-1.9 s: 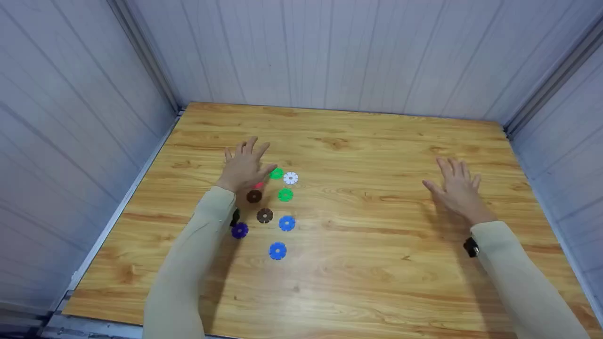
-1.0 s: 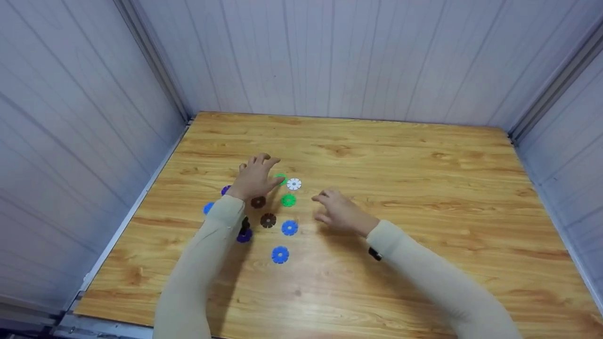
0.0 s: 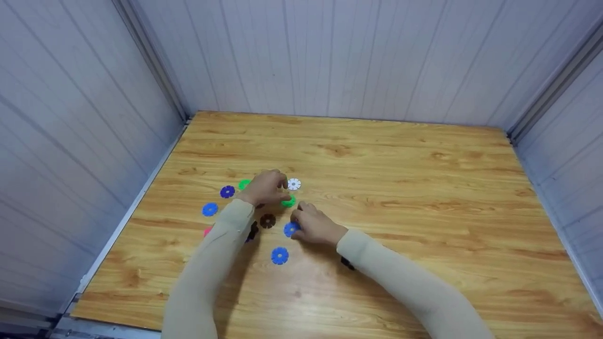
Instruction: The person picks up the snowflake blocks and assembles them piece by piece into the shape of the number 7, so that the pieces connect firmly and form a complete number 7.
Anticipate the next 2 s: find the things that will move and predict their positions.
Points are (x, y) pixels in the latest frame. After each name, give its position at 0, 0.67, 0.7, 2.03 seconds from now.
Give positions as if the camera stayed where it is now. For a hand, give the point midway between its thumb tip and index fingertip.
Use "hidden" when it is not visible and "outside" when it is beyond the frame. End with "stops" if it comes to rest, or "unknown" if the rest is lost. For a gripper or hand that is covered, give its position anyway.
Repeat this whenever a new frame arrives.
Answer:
blue snowflake block: (291, 230) (320, 209) (324, 207) hidden
right hand: (288, 228) (320, 206) (323, 204) unknown

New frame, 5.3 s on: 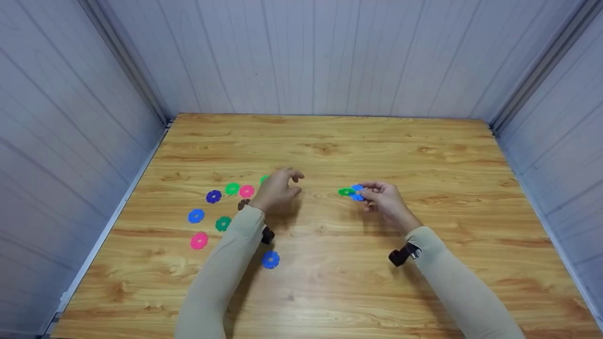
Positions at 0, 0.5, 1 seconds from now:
left hand: (298, 181) (281, 179) (279, 184)

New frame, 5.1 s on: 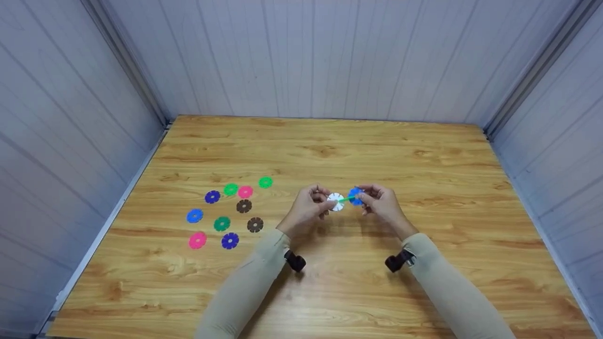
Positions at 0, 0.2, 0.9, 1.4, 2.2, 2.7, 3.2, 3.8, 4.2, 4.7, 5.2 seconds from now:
white snowflake block: (335, 202) (335, 202) (341, 205) (347, 211) (347, 211) (346, 209) (346, 208) (343, 207) (340, 205) (337, 204) (336, 201)
blue snowflake block: (271, 260) (271, 260) (271, 260) (271, 260) (271, 260) (271, 260) (277, 256) (307, 224) (320, 216) (326, 211) (328, 208)
left hand: (332, 197) (333, 195) (336, 200) (310, 209) (269, 255) (267, 259) (274, 255) (306, 223) (318, 216) (323, 213) (323, 210)
right hand: (355, 189) (354, 185) (341, 203) (346, 209) (346, 209) (346, 208) (346, 208) (343, 205) (339, 204) stops

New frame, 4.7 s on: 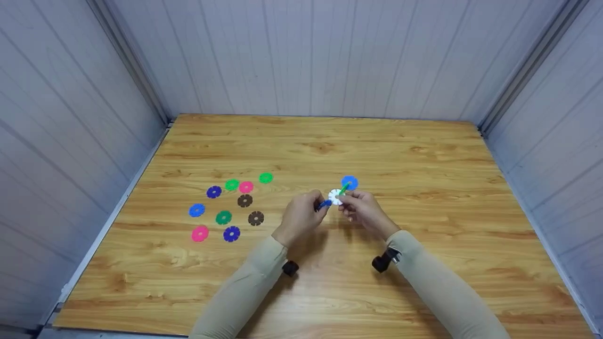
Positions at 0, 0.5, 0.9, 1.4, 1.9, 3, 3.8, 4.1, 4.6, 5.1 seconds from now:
brown snowflake block: (255, 218) (255, 218) (255, 218) (255, 218) (255, 218) hidden (263, 219) (275, 218) (304, 208) (319, 208)
left hand: (323, 205) (323, 202) (324, 204) (326, 204) (327, 204) (264, 212) (255, 216) (270, 215) (300, 206) (313, 205)

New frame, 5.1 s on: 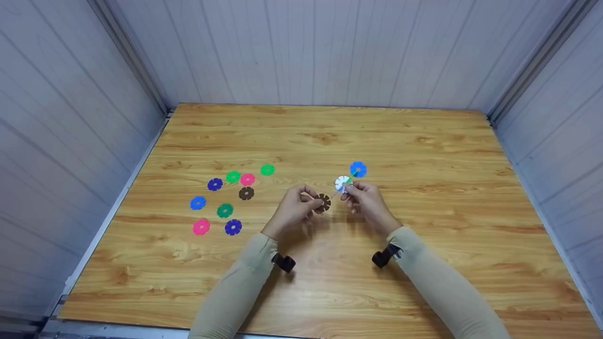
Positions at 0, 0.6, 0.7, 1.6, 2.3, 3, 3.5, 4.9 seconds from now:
blue snowflake block: (358, 169) (359, 170) (360, 170) (362, 171) (355, 166) (356, 163) (356, 162) (366, 155)
green snowflake block: (351, 178) (351, 178) (352, 179) (354, 179) (351, 175) (352, 174) (352, 173) (359, 162)
white snowflake block: (343, 185) (342, 184) (344, 183) (345, 185) (343, 184) (347, 183) (347, 182) (352, 169)
blue snowflake block: (335, 193) (335, 192) (336, 193) (336, 195) (338, 195) (343, 194) (343, 194) (344, 176)
brown snowflake block: (322, 202) (325, 201) (327, 200) (330, 201) (332, 203) (339, 203) (339, 203) (335, 184)
brown snowflake block: (246, 193) (246, 193) (246, 193) (246, 193) (246, 193) (249, 195) (251, 196) (327, 194)
left hand: (316, 199) (320, 197) (321, 197) (324, 197) (327, 201) (257, 191) (245, 196) (321, 196)
right hand: (342, 186) (340, 188) (341, 188) (342, 187) (332, 203) (339, 202) (339, 201) (335, 185)

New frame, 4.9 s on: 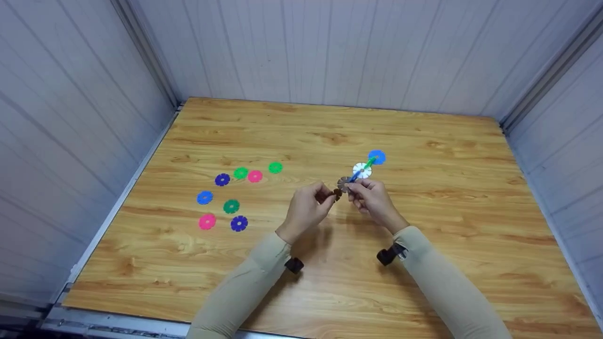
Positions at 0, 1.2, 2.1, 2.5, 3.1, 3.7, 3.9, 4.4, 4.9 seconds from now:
blue snowflake block: (377, 157) (377, 157) (368, 148) (373, 150) (367, 148) (363, 148) (366, 146) (380, 142) (390, 141)
green snowflake block: (369, 164) (369, 164) (363, 156) (366, 158) (362, 158) (359, 158) (361, 158) (374, 152) (382, 150)
white snowflake block: (362, 170) (361, 171) (357, 165) (361, 167) (357, 167) (355, 168) (357, 166) (368, 160) (373, 157)
blue snowflake block: (354, 177) (355, 178) (351, 174) (356, 176) (353, 178) (351, 179) (353, 178) (362, 171) (366, 166)
brown snowflake block: (345, 185) (346, 186) (345, 183) (350, 185) (347, 187) (347, 189) (348, 186) (354, 178) (358, 173)
brown snowflake block: (336, 194) (337, 194) (337, 193) (342, 195) (342, 199) (343, 201) (343, 198) (346, 189) (348, 183)
green snowflake block: (275, 168) (275, 168) (275, 168) (275, 168) (275, 168) (279, 168) (282, 169) (313, 180) (337, 194)
left hand: (330, 196) (333, 196) (336, 195) (316, 183) (271, 166) (276, 169) (280, 166) (307, 176) (331, 192)
right hand: (345, 186) (343, 189) (340, 185) (346, 186) (345, 189) (345, 191) (346, 188) (352, 180) (356, 176)

